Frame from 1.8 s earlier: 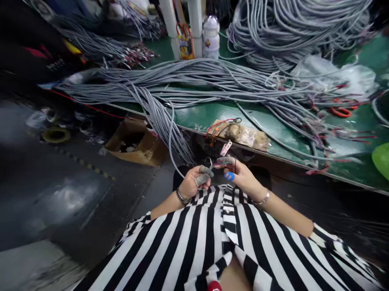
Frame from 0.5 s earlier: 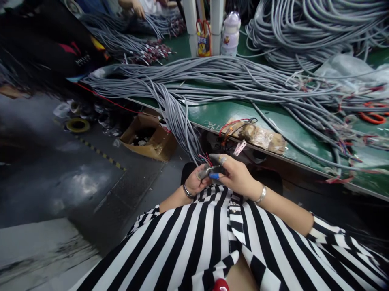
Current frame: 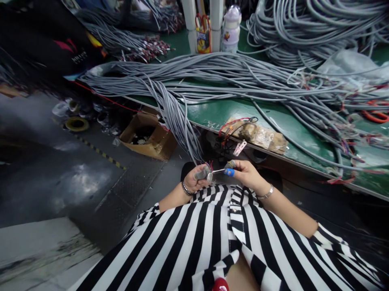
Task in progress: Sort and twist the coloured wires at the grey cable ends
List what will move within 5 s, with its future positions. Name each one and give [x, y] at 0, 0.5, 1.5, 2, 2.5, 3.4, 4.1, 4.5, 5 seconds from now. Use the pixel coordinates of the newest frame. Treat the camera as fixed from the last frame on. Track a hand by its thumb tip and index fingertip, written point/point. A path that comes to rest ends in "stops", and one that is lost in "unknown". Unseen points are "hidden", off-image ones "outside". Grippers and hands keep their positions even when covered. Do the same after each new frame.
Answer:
grey cable with coloured wire ends: [192, 157] [187, 148] [179, 155] [172, 159] [166, 158] [164, 160] [162, 159] [166, 156] [184, 150]
left hand: [205, 171]/[206, 175] [199, 159]/[200, 169] [208, 159]/[206, 159] [216, 167]/[214, 164] [216, 169]/[216, 165] [215, 169]/[215, 167] [214, 168]/[213, 166] [217, 182]/[216, 180] [194, 161]/[199, 173]
right hand: [225, 171]/[227, 173] [240, 173]/[238, 173] [224, 188]/[220, 185] [228, 176]/[225, 171] [230, 167]/[227, 165] [226, 167]/[225, 165] [228, 169]/[224, 167] [234, 167]/[232, 167] [221, 172]/[218, 165]

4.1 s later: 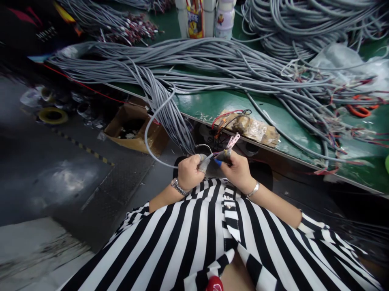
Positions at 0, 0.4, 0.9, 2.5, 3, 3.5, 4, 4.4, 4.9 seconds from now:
grey cable with coloured wire ends: [151, 154] [154, 150] [175, 144] [168, 137] [168, 136] [169, 136] [166, 144] [168, 137] [170, 136]
left hand: [206, 162]/[206, 161] [210, 176]/[209, 174] [186, 156]/[192, 167] [222, 148]/[221, 148] [224, 152]/[222, 151] [221, 159]/[220, 158] [209, 173]/[209, 172] [218, 155]/[217, 153] [225, 154]/[223, 152]
right hand: [221, 163]/[217, 161] [227, 161]/[225, 161] [214, 166]/[210, 159] [240, 131]/[230, 147] [240, 129]/[237, 144] [245, 132]/[234, 145] [235, 147]/[227, 160] [241, 134]/[235, 145] [241, 130]/[234, 143]

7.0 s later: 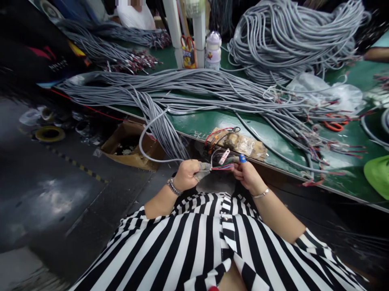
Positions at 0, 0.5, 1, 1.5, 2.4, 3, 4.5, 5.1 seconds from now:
grey cable with coloured wire ends: [145, 154] [156, 155] [158, 154] [156, 157] [157, 155] [154, 158] [182, 106] hidden
left hand: [210, 173]/[210, 170] [216, 168]/[215, 169] [219, 170]/[217, 171] [216, 175]/[218, 175] [216, 175]/[216, 174] [211, 182]/[212, 180] [211, 112]/[206, 108] [241, 135]/[237, 132]
right hand: [238, 155]/[233, 166] [229, 149]/[226, 161] [230, 147]/[225, 157] [237, 150]/[228, 162] [229, 149]/[225, 159] [236, 149]/[225, 158] [272, 147]/[266, 146] [276, 146]/[269, 146]

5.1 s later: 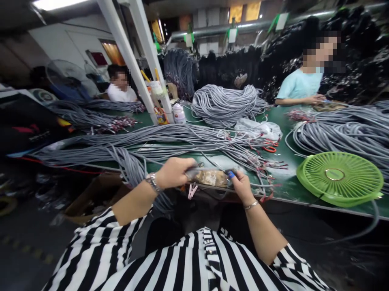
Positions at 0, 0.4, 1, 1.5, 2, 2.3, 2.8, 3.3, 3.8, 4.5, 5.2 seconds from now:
grey cable with coloured wire ends: [204, 169] [167, 209] [140, 228] [134, 219] [134, 219] [136, 216] [122, 220] [126, 220] [131, 216] stops
left hand: [194, 171]/[193, 169] [204, 210]/[204, 214] [168, 243]/[169, 244] [179, 217]/[182, 212] [181, 221]/[183, 217] [181, 213]/[182, 221] [172, 211]/[175, 211] [179, 221]/[180, 224] [178, 223]/[180, 223] [178, 225]/[181, 226] [178, 229]/[182, 229]
right hand: [229, 173]/[226, 174] [221, 187]/[217, 185] [163, 220]/[164, 222] [198, 220]/[197, 221] [188, 212]/[191, 213] [190, 211]/[191, 216] [197, 211]/[198, 209] [181, 216]/[182, 214] [182, 217]/[185, 217] [185, 214]/[186, 217] [181, 221]/[186, 213]

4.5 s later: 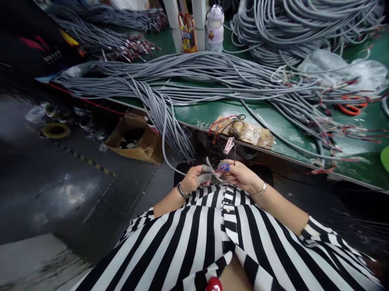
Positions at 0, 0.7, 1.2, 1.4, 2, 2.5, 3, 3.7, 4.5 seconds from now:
grey cable with coloured wire ends: [165, 158] [165, 159] [169, 155] [170, 155] [172, 151] [177, 157] [166, 160] [163, 160] [167, 156]
left hand: [212, 176]/[212, 176] [211, 179]/[212, 178] [198, 176]/[203, 178] [194, 172]/[199, 175] [186, 163]/[188, 172] [200, 176]/[203, 180] [204, 179]/[206, 179] [213, 177]/[217, 175] [214, 156]/[216, 159]
right hand: [221, 168]/[220, 170] [217, 173]/[219, 166] [216, 169]/[218, 165] [216, 166]/[217, 166] [215, 170]/[214, 168] [205, 176]/[201, 175] [235, 165]/[239, 176] [218, 168]/[221, 169] [231, 141]/[228, 151]

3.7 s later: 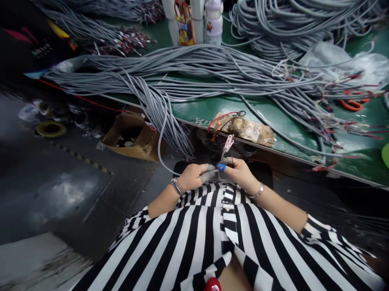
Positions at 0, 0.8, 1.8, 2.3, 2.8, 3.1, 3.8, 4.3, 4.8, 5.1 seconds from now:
grey cable with coloured wire ends: [160, 159] [165, 155] [168, 154] [166, 155] [169, 152] [170, 151] [167, 155] [160, 162] [163, 159] [164, 160]
left hand: [212, 175]/[216, 173] [214, 154]/[215, 158] [217, 171]/[218, 176] [214, 166]/[214, 167] [221, 156]/[220, 160] [224, 157]/[220, 162] [211, 169]/[211, 169] [211, 174]/[210, 172] [210, 165]/[207, 163] [209, 164]/[210, 167]
right hand: [218, 166]/[220, 167] [230, 138]/[228, 149] [244, 137]/[232, 148] [233, 137]/[226, 149] [235, 132]/[228, 146] [235, 132]/[225, 145] [236, 158]/[226, 159] [221, 174]/[207, 169] [227, 166]/[223, 161] [214, 168]/[218, 168]

